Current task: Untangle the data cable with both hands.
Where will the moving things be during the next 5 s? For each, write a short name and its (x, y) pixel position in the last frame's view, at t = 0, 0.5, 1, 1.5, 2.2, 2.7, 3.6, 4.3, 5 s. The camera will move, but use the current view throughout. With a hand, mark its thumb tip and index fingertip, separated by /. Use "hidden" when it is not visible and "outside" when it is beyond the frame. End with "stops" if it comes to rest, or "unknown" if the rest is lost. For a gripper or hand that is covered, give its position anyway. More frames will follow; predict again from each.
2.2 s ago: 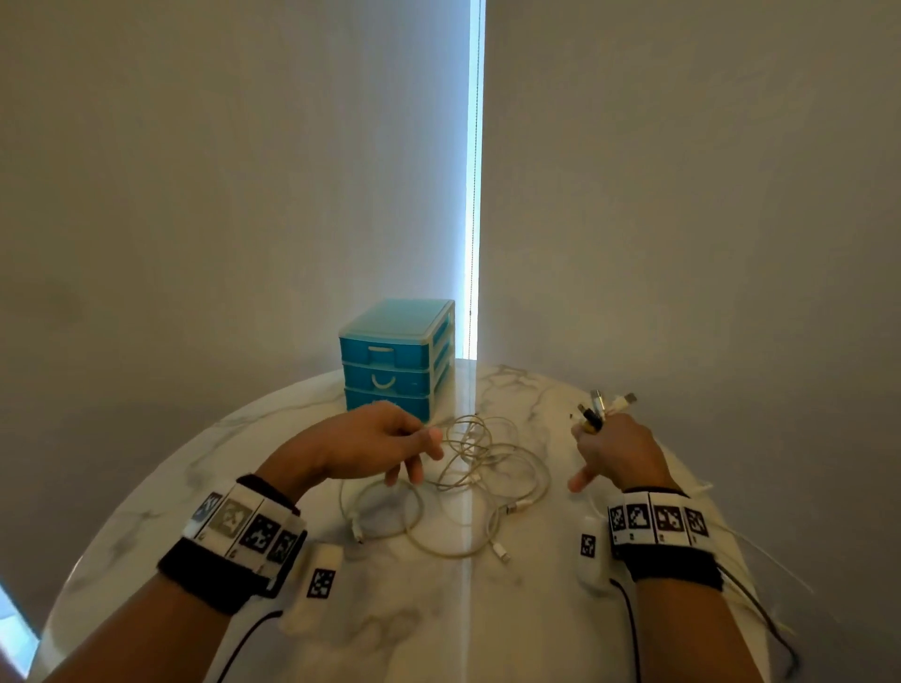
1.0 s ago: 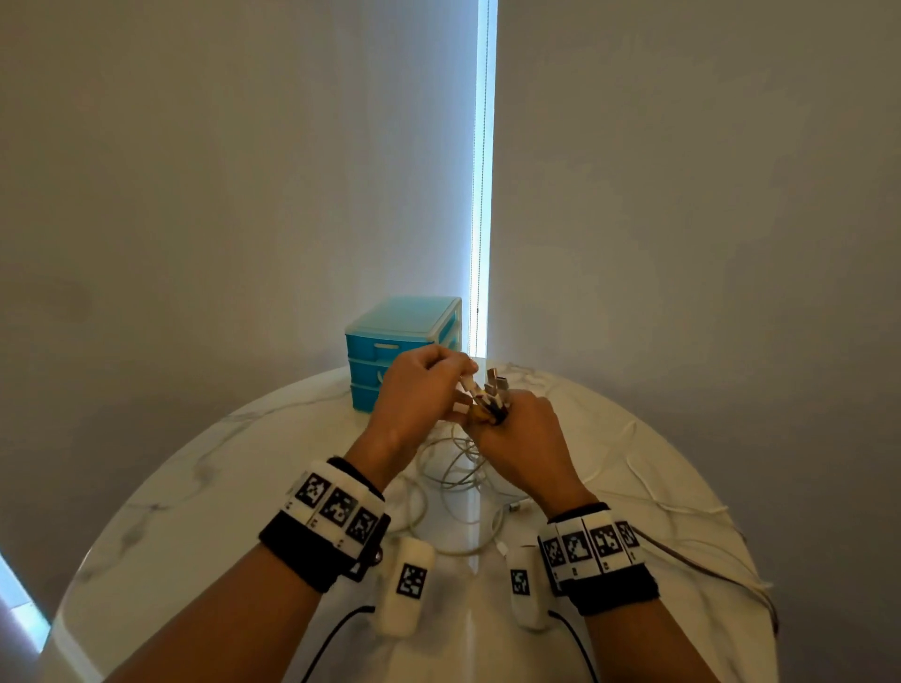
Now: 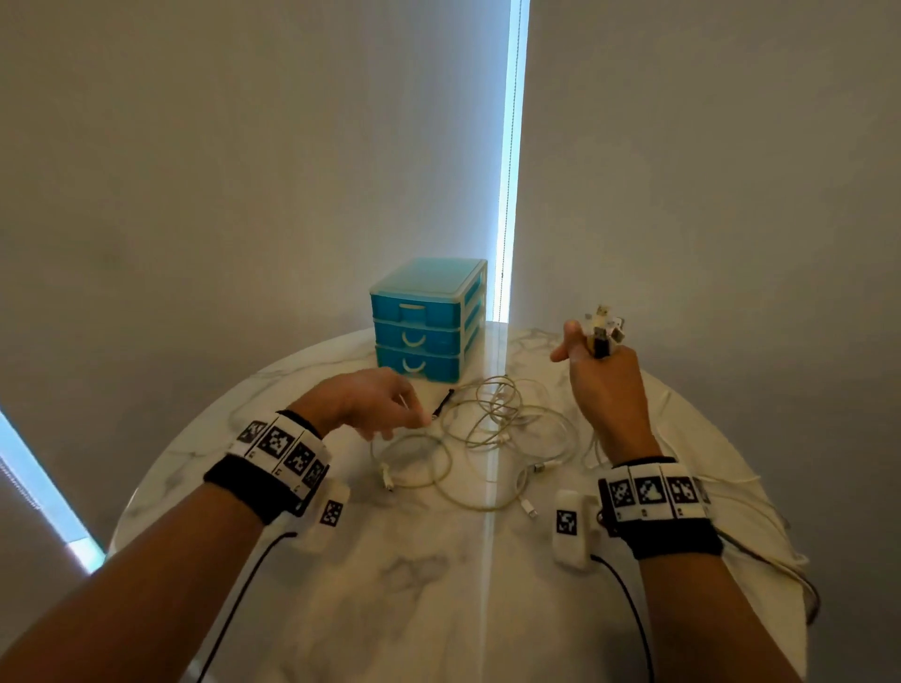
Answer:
bundle of data cables: (604, 335) (523, 385) (546, 370) (574, 375) (631, 351) (567, 356) (544, 357) (573, 342) (644, 346)
cream data cable: (458, 486) (444, 478) (480, 416) (491, 459) (519, 449) (510, 421) (478, 378) (493, 336) (540, 364)
left hand: (430, 417)/(421, 417) (398, 489)/(405, 470) (427, 329)/(436, 355) (424, 374)/(431, 355) (560, 416)/(547, 412) (493, 371)/(500, 353) (446, 352)/(462, 375) (418, 346)/(430, 350) (387, 327)/(414, 347)
right hand: (576, 323)/(554, 358) (487, 412)/(491, 422) (505, 366)/(501, 387) (529, 390)/(552, 410) (597, 327)/(580, 378) (526, 348)/(533, 394) (486, 361)/(498, 384) (522, 338)/(530, 349) (607, 333)/(599, 360)

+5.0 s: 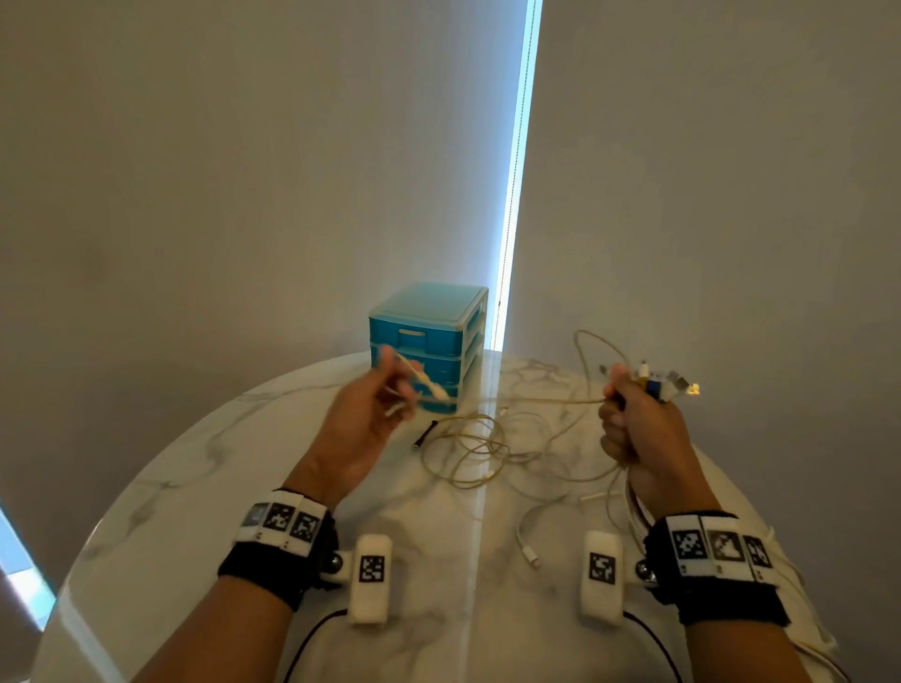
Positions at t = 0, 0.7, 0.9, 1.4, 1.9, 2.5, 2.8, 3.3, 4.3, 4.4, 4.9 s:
bundle of data cables: (657, 386) (748, 381) (756, 396) (670, 387) (569, 387) (565, 396) (626, 379) (539, 426) (584, 404) (619, 392) (540, 440)
cream data cable: (549, 400) (600, 365) (825, 434) hidden hidden hidden hidden hidden hidden hidden hidden
beige cable with black plug: (462, 449) (462, 449) (462, 449) (462, 449) (462, 449) (462, 449) (462, 449) (474, 454) (477, 464) stops
left hand: (391, 354)/(419, 377) (378, 381)/(392, 377) (391, 383)/(403, 378) (398, 384)/(417, 385) (498, 392)/(504, 374) (587, 408)/(595, 375) (551, 392)/(538, 384) (464, 415)/(463, 425) (445, 525)/(460, 517) (441, 512)/(453, 507) (453, 505)/(461, 502)
right hand: (618, 370)/(611, 398) (705, 365)/(684, 374) (717, 393)/(718, 404) (633, 383)/(656, 407) (527, 404)/(553, 426) (531, 414)/(531, 436) (609, 381)/(582, 386) (510, 449)/(501, 442) (552, 438)/(542, 405) (581, 428)/(572, 392) (515, 485)/(517, 482)

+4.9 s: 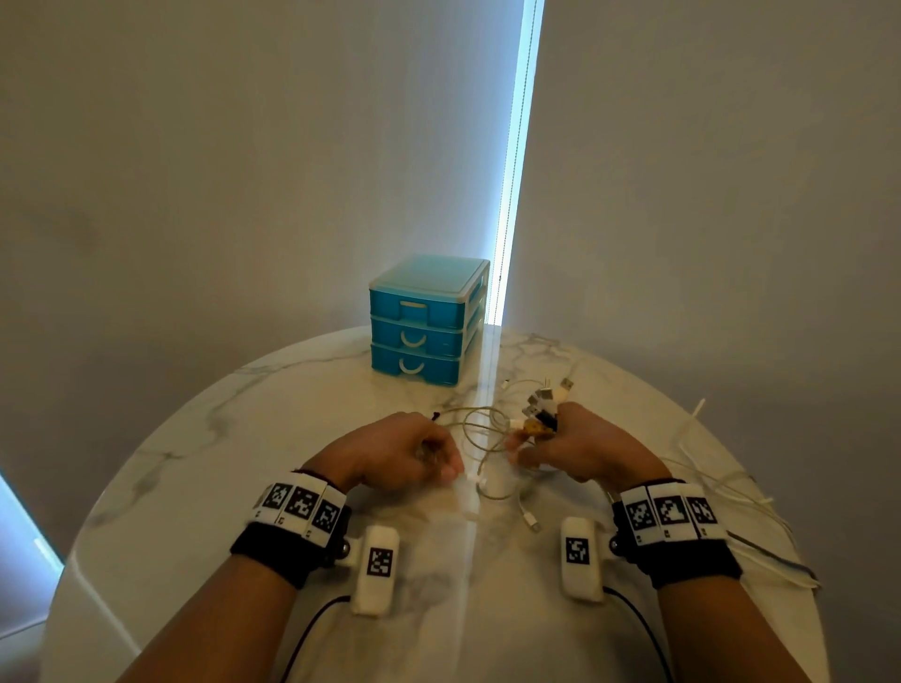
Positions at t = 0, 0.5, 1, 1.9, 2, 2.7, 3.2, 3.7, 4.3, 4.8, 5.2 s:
bundle of data cables: (542, 411) (551, 359) (592, 354) (813, 366) (770, 344) (669, 355) (735, 377) (651, 333) (616, 348) (680, 330) (601, 344)
beige cable with black plug: (479, 434) (479, 424) (501, 410) (534, 383) (530, 400) (532, 355) (532, 330) (538, 326) (565, 417) (622, 429) hidden
left hand: (456, 474)/(464, 471) (488, 379)/(482, 363) (503, 385)/(510, 385) (406, 361)/(397, 370) (400, 358)/(387, 365) (430, 359)/(427, 361) (271, 310)/(291, 338) (359, 308)/(369, 331) (595, 311)/(588, 305) (599, 312)/(604, 328) (560, 338)/(561, 325)
right hand: (517, 455)/(519, 452) (500, 347)/(517, 375) (557, 326)/(530, 345) (809, 302)/(761, 349) (739, 286)/(709, 336) (606, 334)/(604, 337) (672, 360)/(668, 356) (596, 324)/(617, 371) (565, 346)/(577, 374) (633, 303)/(630, 346) (573, 395)/(573, 377)

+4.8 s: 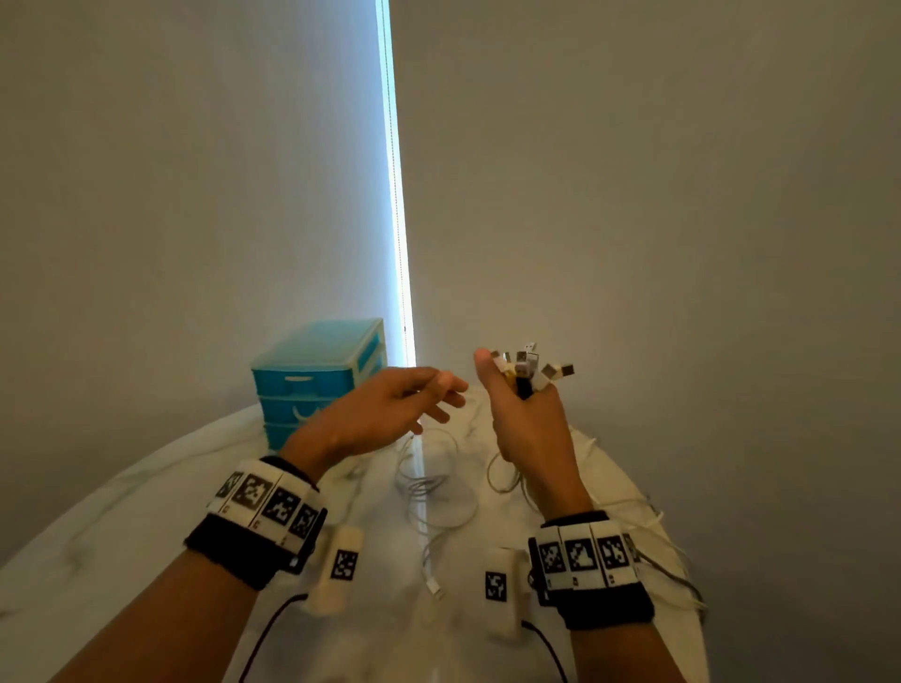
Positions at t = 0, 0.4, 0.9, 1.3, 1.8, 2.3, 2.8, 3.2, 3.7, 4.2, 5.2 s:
bundle of data cables: (527, 375) (459, 401) (425, 421) (416, 432) (532, 400) (531, 407) (488, 415) (417, 515) (454, 424) (413, 448) (371, 463)
thin white data cable: (435, 494) (435, 494) (435, 494) (435, 494) (435, 494) (425, 517) (425, 528) (365, 481) (377, 473) (362, 520) (329, 555)
left hand: (453, 370)/(469, 381) (415, 404)/(422, 388) (399, 383)/(406, 369) (432, 411)/(418, 419) (424, 534)/(401, 537) (400, 460)/(384, 458) (395, 449)/(389, 439) (308, 400)/(305, 399) (338, 452)/(342, 424) (338, 454)/(345, 453) (336, 446)/(348, 448)
right hand: (484, 356)/(488, 397) (443, 455)/(437, 438) (396, 448)/(398, 452) (405, 449)/(409, 451) (495, 394)/(500, 418) (510, 372)/(469, 432) (440, 406)/(448, 447) (409, 618)/(389, 592) (397, 445)/(401, 442) (359, 485)/(369, 491) (330, 469)/(351, 508)

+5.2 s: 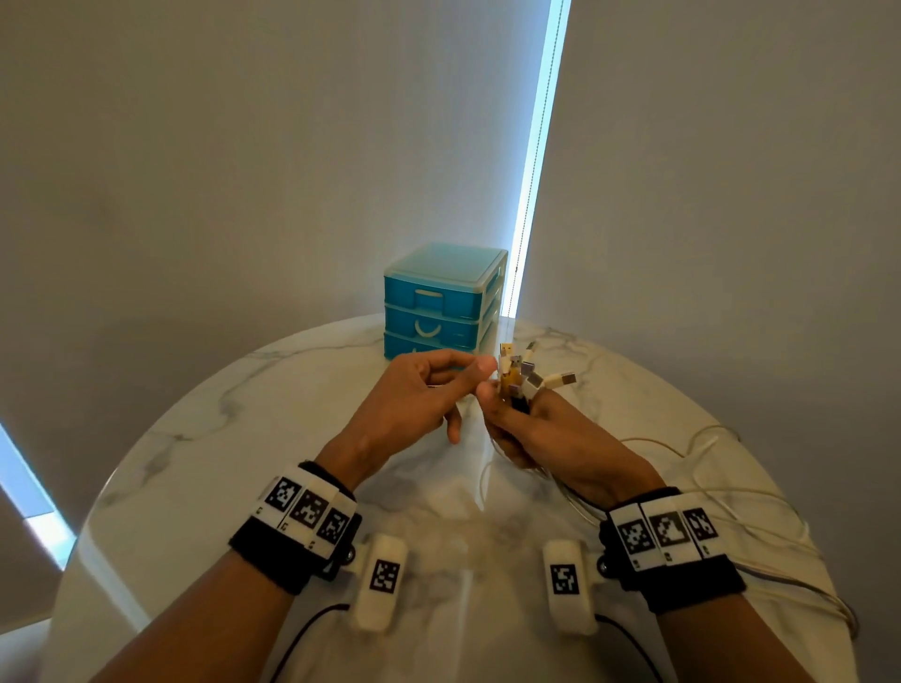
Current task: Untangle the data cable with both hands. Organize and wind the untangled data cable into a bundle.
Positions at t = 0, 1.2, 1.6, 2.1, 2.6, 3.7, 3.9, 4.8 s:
bundle of data cables: (521, 383) (507, 410) (498, 403) (514, 361) (511, 292) (554, 254) (604, 215) (635, 278)
left hand: (484, 359)/(489, 365) (559, 433)/(552, 381) (559, 391)/(540, 385) (545, 274)/(533, 315) (441, 222)/(407, 259) (460, 172)/(445, 236) (464, 152)/(447, 220) (500, 206)/(471, 264)
right hand: (480, 379)/(493, 422) (480, 448)/(491, 466) (456, 446)/(448, 396) (458, 392)/(474, 384) (585, 302)/(659, 335) (632, 299)/(681, 324) (762, 228)/(778, 254) (785, 301)/(799, 318)

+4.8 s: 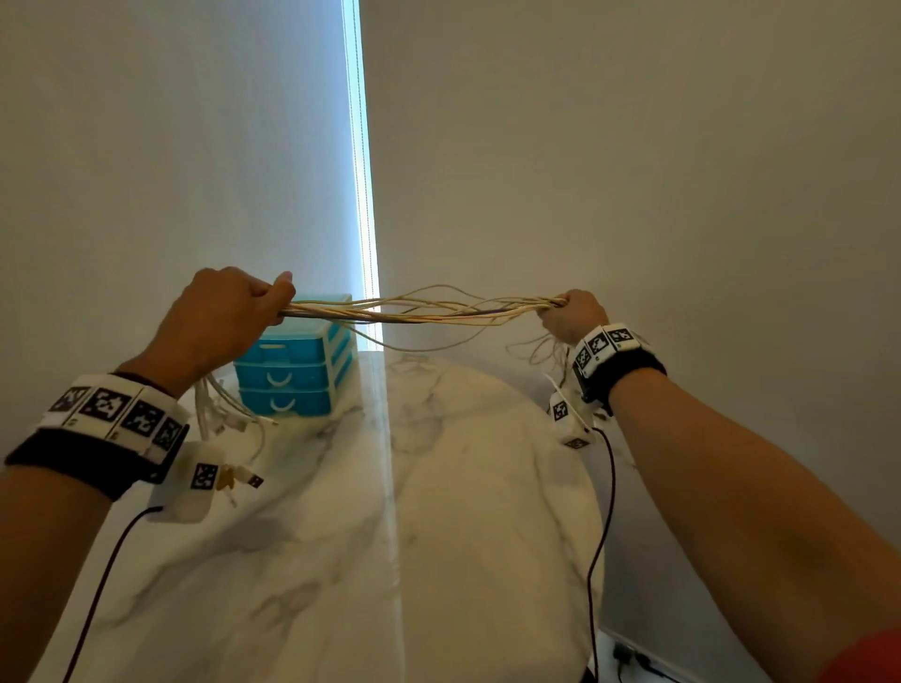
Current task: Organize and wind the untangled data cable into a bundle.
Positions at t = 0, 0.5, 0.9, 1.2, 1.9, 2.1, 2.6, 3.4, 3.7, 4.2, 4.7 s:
bundle of data cables: (422, 310) (388, 344) (366, 380) (362, 389) (370, 377) (364, 390) (333, 338) (466, 371) (393, 383) (367, 346) (304, 399)
left hand: (292, 274)/(281, 321) (236, 272)/(222, 319) (252, 270)/(241, 312) (261, 282)/(246, 328) (252, 287)/(240, 336) (275, 296)/(253, 347) (307, 289)/(288, 334) (439, 331)/(398, 372) (394, 352)/(365, 385) (315, 393)/(291, 430) (305, 410)/(282, 440)
right hand: (535, 308)/(550, 318) (534, 399)/(520, 345) (482, 400)/(497, 398) (456, 491)/(512, 484) (611, 380)/(616, 378) (573, 353)/(577, 349) (325, 355)/(346, 391) (541, 404)/(550, 346) (370, 425)/(388, 413) (421, 340)/(424, 350) (313, 408)/(321, 409)

